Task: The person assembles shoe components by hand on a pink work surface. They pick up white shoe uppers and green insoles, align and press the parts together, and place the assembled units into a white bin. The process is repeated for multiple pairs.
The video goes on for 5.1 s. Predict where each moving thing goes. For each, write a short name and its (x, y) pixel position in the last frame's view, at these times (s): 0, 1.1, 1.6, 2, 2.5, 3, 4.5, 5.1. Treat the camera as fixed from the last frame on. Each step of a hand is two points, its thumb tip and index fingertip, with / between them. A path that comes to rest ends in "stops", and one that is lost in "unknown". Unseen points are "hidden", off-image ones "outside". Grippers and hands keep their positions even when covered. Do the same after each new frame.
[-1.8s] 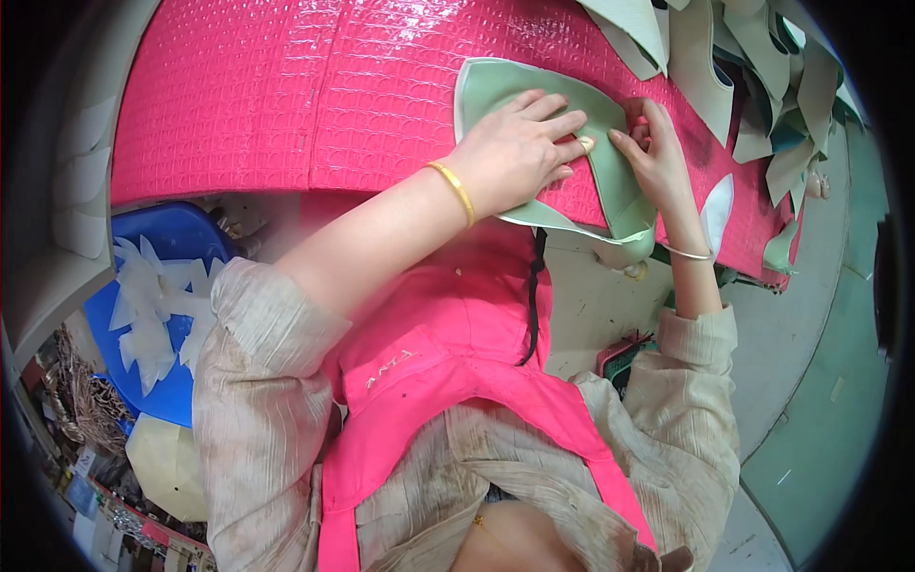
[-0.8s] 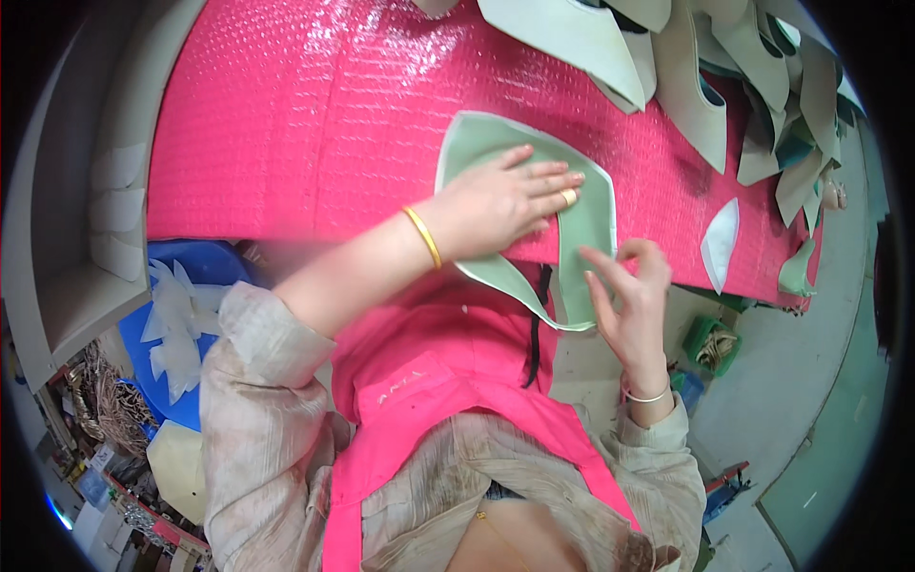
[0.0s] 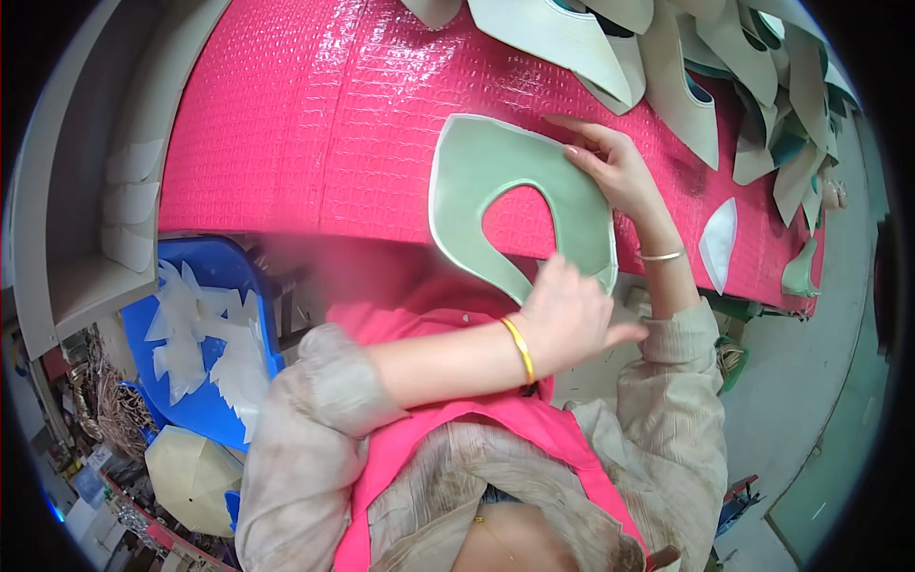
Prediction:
mint green shoe upper: (536, 172) (446, 94) (331, 135) (382, 106) (464, 116) (569, 185) (802, 269) (810, 272)
white shoe upper with green heel lining: (555, 37) (555, 37) (555, 37) (555, 37) (555, 37) (555, 37) (555, 37) (565, 7)
left hand: (622, 329)/(575, 317) (359, 139)/(385, 116) (306, 129)/(322, 118) (371, 66)/(386, 62) (451, 166)/(452, 168) (462, 325)/(467, 306) (554, 254)/(585, 217) outside
right hand: (569, 151)/(557, 123) (534, 257)/(561, 152) (350, 175)/(382, 185) (429, 316)/(430, 294) (534, 134)/(514, 132) (647, 129)/(618, 151) (799, 248)/(810, 255) (602, 27)/outside

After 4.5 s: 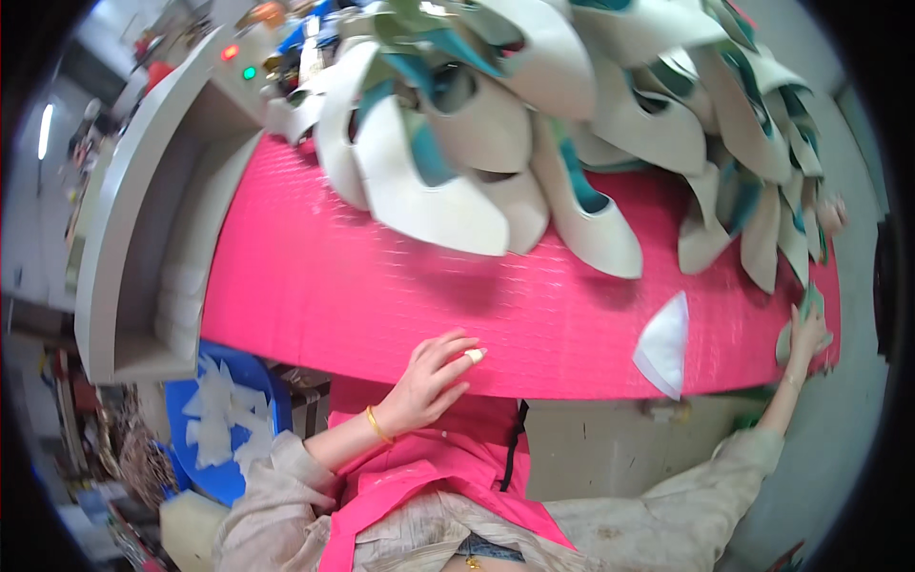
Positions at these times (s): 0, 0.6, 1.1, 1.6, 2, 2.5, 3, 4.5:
white shoe upper with green heel lining: (422, 193) (425, 200) (447, 265) (453, 295) (440, 303) (431, 295) stops
white toe reinforcement piece: (663, 346) (663, 346) (663, 346) (663, 346) (674, 342) (645, 341) (584, 347) (600, 321)
stack of white toe reinforcement pieces: (663, 346) (663, 346) (663, 346) (663, 346) (675, 342) (642, 340) (586, 341) (565, 292)
left hand: (463, 385)/(482, 354) (371, 133)/(380, 119) (412, 183)/(457, 182) (441, 239)/(455, 198) (422, 247)/(416, 200) (596, 387)/(592, 389) (585, 378)/(585, 388) (551, 303)/(557, 314)
right hand: (797, 302)/(813, 302) (413, 215)/(422, 180) (450, 331)/(427, 308) (449, 408)/(423, 400) (680, 322)/(700, 317) (689, 328)/(685, 310) (580, 405)/(603, 388) (655, 328)/(651, 324)

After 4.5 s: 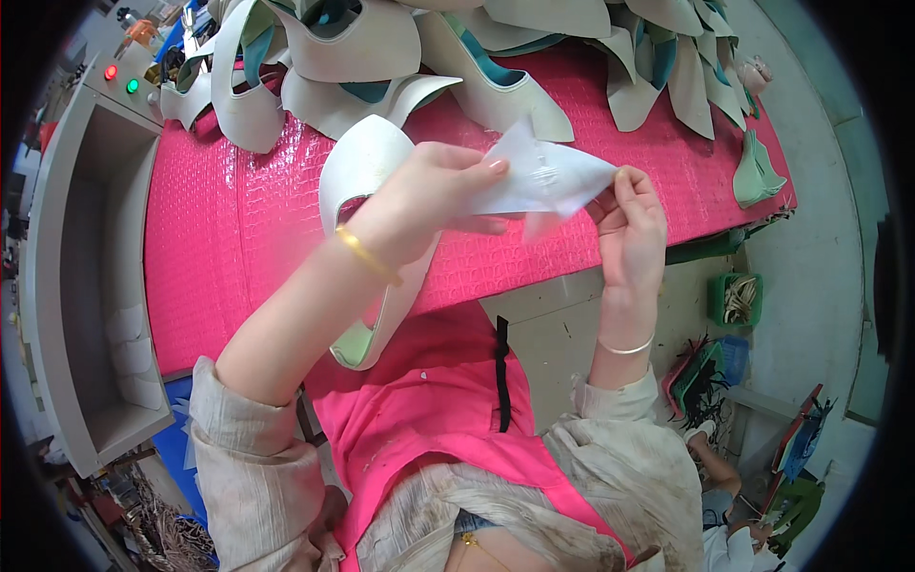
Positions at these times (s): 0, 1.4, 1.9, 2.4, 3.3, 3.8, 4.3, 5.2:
white shoe upper with green heel lining: (369, 186) (350, 317) (348, 323) (355, 324) (359, 326) (344, 326) (300, 345) (322, 324)
white toe reinforcement piece: (565, 177) (375, 298) (331, 271) (334, 275) (331, 265) (322, 278) (269, 292) (301, 274)
stack of white toe reinforcement pieces: (515, 169) (644, 182) stops
left hand: (511, 161)/(519, 179) (323, 303)/(295, 271) (315, 281)/(323, 295) (314, 286)/(320, 303) (323, 311)/(319, 277) (295, 349)/(296, 314) (271, 322)/(273, 305) (283, 293)/(294, 270)
right hand: (624, 171)/(618, 169) (404, 259)/(385, 265) (358, 248)/(370, 258) (359, 249)/(375, 260) (371, 261)/(403, 252) (393, 307)/(368, 275) (281, 307)/(269, 289) (300, 268)/(313, 252)

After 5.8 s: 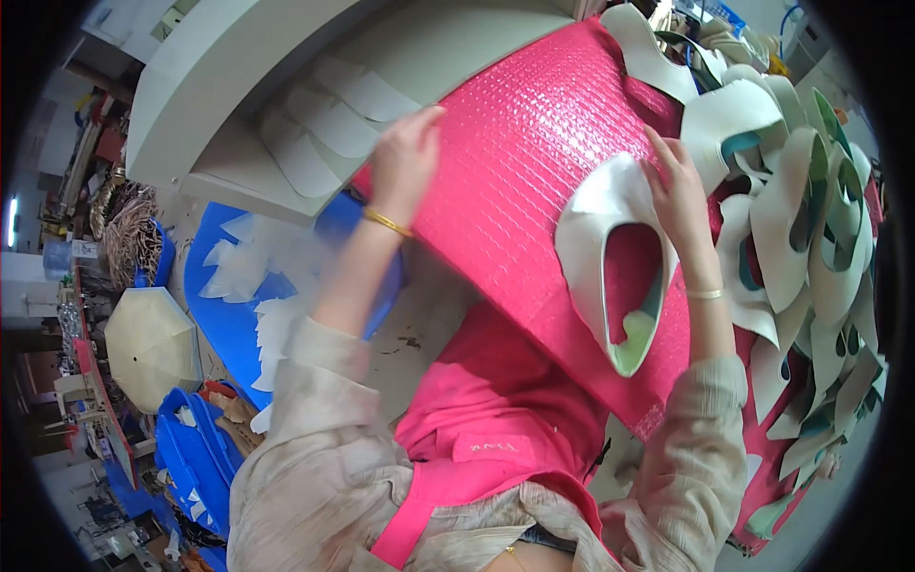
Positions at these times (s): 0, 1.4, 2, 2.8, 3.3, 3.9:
left hand: (435, 128)/(440, 111) (539, 278)/(543, 266) (482, 388)/(488, 400) (399, 175)/(405, 155) (406, 108)/(427, 83) (346, 62)/(344, 53)
right hand: (647, 159)/(649, 131) (566, 283)/(559, 239) (552, 406)/(541, 397) (429, 350)/(424, 342) (418, 333)/(413, 320) (501, 384)/(493, 371)

